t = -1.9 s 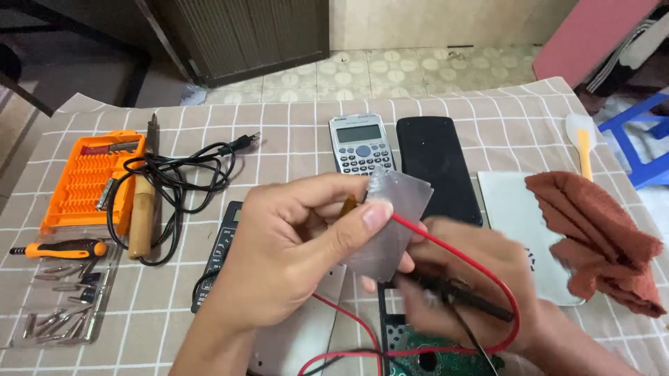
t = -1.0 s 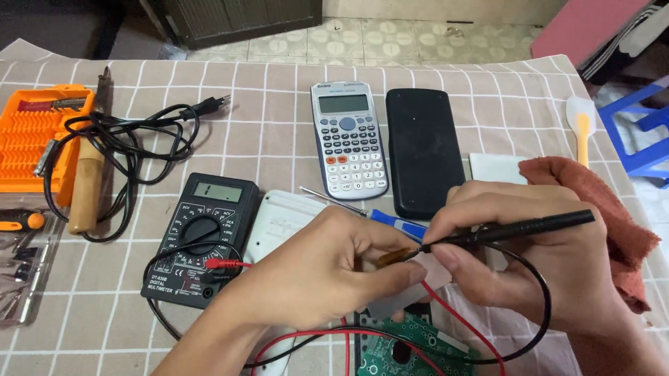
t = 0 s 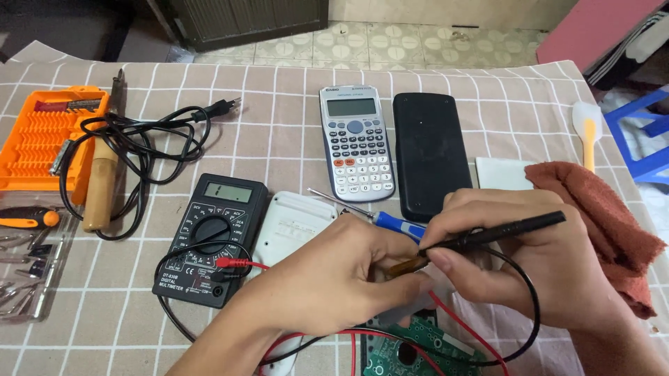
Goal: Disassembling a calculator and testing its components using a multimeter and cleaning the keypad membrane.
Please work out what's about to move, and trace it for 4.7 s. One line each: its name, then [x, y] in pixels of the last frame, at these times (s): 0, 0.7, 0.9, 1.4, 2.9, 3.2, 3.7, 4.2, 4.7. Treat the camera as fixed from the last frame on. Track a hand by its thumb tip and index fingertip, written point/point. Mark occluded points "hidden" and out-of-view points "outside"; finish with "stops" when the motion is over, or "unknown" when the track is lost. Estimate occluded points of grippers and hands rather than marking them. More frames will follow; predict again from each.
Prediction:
small LCD panel with ribbon cable: [416, 292] [420, 294] [420, 295] [399, 216] [384, 176] [388, 179] [388, 181] [388, 183] [383, 179]
black multimeter probe: [493, 234] [486, 226] [487, 227] [525, 185] [504, 203] [507, 210] [499, 212] [487, 206] [518, 210]
red multimeter test lead: [450, 311] [451, 320] [452, 319] [434, 236] [465, 238] [467, 241] [475, 252] [482, 277] [442, 226]
left hand: [422, 281]/[395, 297] [431, 286]/[374, 294] [429, 286]/[380, 300] [406, 208]/[418, 218] [394, 182]/[390, 130] [398, 187]/[392, 131] [414, 202]/[396, 137] [414, 206]/[389, 130] [412, 202]/[390, 132]
right hand: [429, 249]/[421, 248] [432, 257]/[428, 257] [435, 257]/[428, 259] [463, 180]/[446, 169] [436, 213]/[456, 183] [430, 215]/[452, 189] [422, 219]/[449, 189] [422, 219]/[445, 172] [473, 181]/[455, 193]

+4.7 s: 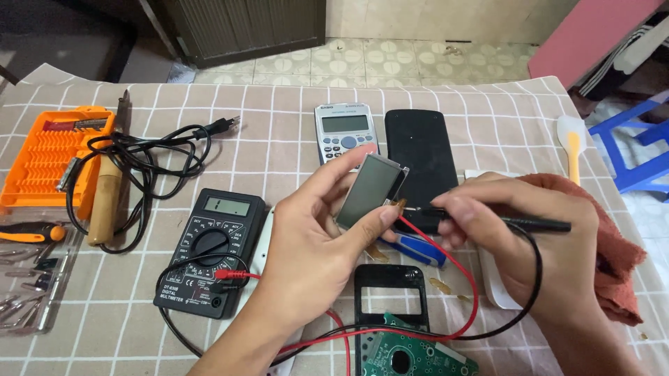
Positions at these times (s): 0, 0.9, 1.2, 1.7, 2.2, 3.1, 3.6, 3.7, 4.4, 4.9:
small LCD panel with ribbon cable: [371, 192] [370, 192] [371, 192] [370, 192] [372, 193] [111, 333] [145, 360] [178, 344] [343, 218] [332, 248]
black multimeter probe: [497, 220] [492, 216] [497, 213] [504, 213] [524, 200] [219, 243] [315, 273] [339, 299] [455, 214] [447, 223]
red multimeter test lead: [426, 236] [422, 237] [423, 237] [423, 236] [426, 239] [188, 254] [240, 347] [245, 362] [418, 282] [412, 288]
left hand: [398, 213]/[377, 148] [394, 211]/[379, 153] [396, 212]/[383, 154] [394, 212]/[381, 155] [396, 215]/[382, 152] [141, 337]/[110, 286] outside/[154, 307] [212, 364]/[190, 289] [350, 210]/[357, 191] [352, 248]/[360, 226]
right hand: [455, 194]/[439, 205] [452, 190]/[441, 205] [456, 187]/[443, 199] [467, 186]/[455, 205] [501, 168]/[468, 207] [193, 258]/[193, 237] [237, 288]/[223, 273] [255, 360]/[240, 296] [388, 203]/[382, 205] [377, 221]/[370, 229]

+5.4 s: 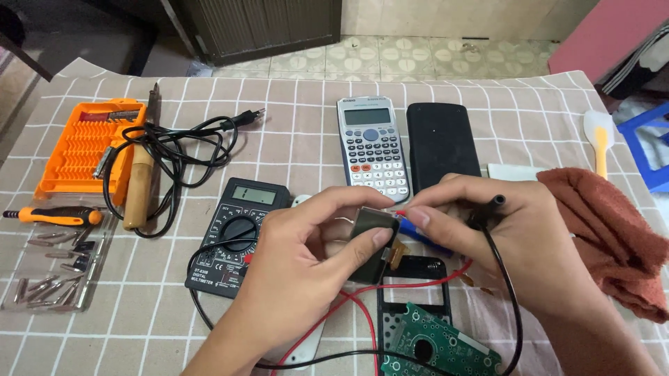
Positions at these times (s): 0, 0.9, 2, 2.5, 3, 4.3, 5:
small LCD panel with ribbon cable: [373, 242] [354, 217] [353, 212] [348, 215] [347, 223] [353, 237] [354, 241]
black multimeter probe: [485, 213] [477, 259] [466, 279] [466, 280] [459, 285] [479, 219] [474, 224]
red multimeter test lead: [450, 276] [423, 239] [420, 246] [419, 245] [419, 249] [419, 258] [415, 260]
left hand: [387, 236]/[392, 208] [362, 213]/[361, 169] [376, 226]/[362, 171] [376, 228]/[357, 180] [377, 225]/[351, 188] [386, 235]/[367, 194] [388, 241]/[371, 199]
right hand: [413, 216]/[406, 218] [389, 235]/[395, 226] [388, 227]/[402, 226] [390, 228]/[403, 227] [386, 230]/[399, 229] [460, 183]/[432, 223] [446, 192]/[435, 228]

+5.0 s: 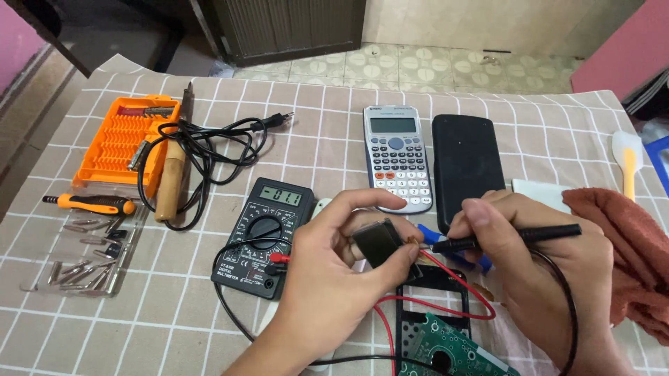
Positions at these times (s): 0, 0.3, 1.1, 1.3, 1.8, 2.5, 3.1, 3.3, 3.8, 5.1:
small LCD panel with ribbon cable: [383, 247] [383, 249] [384, 250] [385, 250] [385, 252] [386, 254] [388, 256] [390, 258] [385, 253] [387, 260]
left hand: [418, 249]/[402, 207] [418, 249]/[401, 204] [419, 250]/[404, 203] [421, 251]/[404, 202] [421, 254]/[407, 205] [420, 255]/[407, 210] [422, 254]/[413, 219] [423, 256]/[414, 221] [418, 251]/[409, 217] [422, 257]/[417, 232]
right hand: [477, 204]/[462, 239] [471, 205]/[461, 241] [475, 200]/[460, 237] [488, 194]/[464, 230] [480, 203]/[461, 239] [473, 203]/[458, 236] [479, 202]/[461, 238] [477, 203]/[461, 240] [487, 202]/[465, 237] [464, 211]/[455, 255]

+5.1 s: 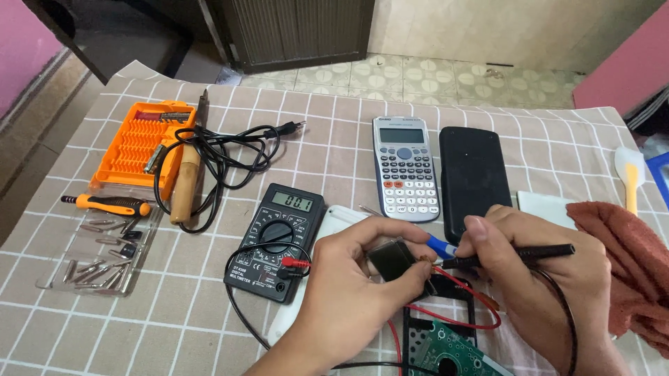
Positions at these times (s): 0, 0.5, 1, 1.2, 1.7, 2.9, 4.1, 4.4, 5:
small LCD panel with ribbon cable: [397, 265] [398, 258] [382, 237] [361, 218] [353, 208] hidden hidden hidden [386, 330]
black multimeter probe: [507, 257] [533, 247] [486, 256] [506, 241] [477, 235] outside outside stops
red multimeter test lead: [458, 283] [463, 276] [426, 235] [449, 221] [469, 314] [349, 341] [381, 324] stops
green circuit board: [460, 355] [460, 355] [460, 355] [460, 355] [460, 355] [460, 355] [529, 356] [527, 352] [517, 367]
left hand: [432, 264]/[427, 239] [431, 255]/[424, 230] [407, 228]/[397, 202] [380, 205]/[371, 182] [338, 176]/[355, 163] [364, 224]/[383, 208] [389, 225]/[397, 207] [400, 327]/[418, 284] outside/[408, 347]
right hand: [474, 219]/[464, 263] [513, 206]/[490, 255] [428, 246]/[430, 266] [448, 228]/[452, 256] [444, 235]/[427, 228] outside outside/[567, 326] outside/[569, 337] outside/[546, 338]

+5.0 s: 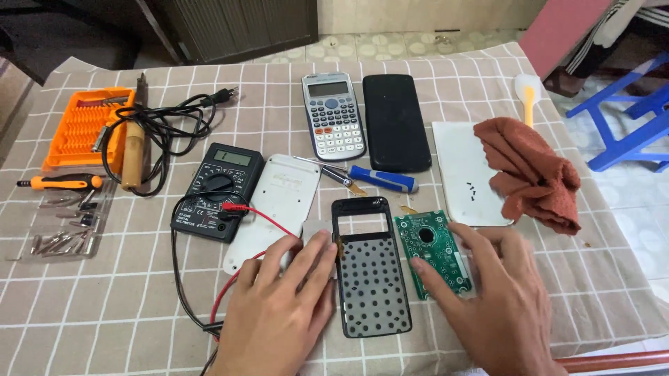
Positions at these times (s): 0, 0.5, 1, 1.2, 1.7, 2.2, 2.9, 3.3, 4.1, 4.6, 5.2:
small LCD panel with ribbon cable: [319, 238] [311, 212] [312, 206] stops
white plastic cover holding screws: [467, 174] [467, 174] [467, 174] [467, 174] [464, 160] [449, 116] [434, 100] stops
grey dotted keypad membrane: [373, 287] [373, 287] [373, 287] [373, 287] [373, 287] [373, 287] [371, 280] [373, 290] [407, 210] [391, 153] [395, 173]
black calculator slide cover: [396, 123] [396, 123] [388, 103] stops
silver Casio scientific calculator: [333, 116] [333, 116] [335, 113] [339, 102] stops
left hand: [332, 284]/[335, 245] [318, 248]/[327, 212] [344, 156]/[317, 116] [347, 143]/[327, 102] [341, 143]/[325, 102] [339, 143]/[326, 105] [336, 136]/[324, 102] [375, 171]/[378, 154] [364, 160]/[383, 166] [360, 142]/[366, 144] [365, 168]/[391, 140]
right hand: [417, 267]/[451, 226] [411, 163]/[407, 131] [392, 139]/[387, 108] [426, 157]/[425, 78] [456, 216]/[444, 137] [444, 162]/[427, 98] [355, 233]/[363, 222] [353, 239]/[366, 235] [423, 164]/[408, 167] [413, 147]/[398, 136] [417, 148]/[412, 150]

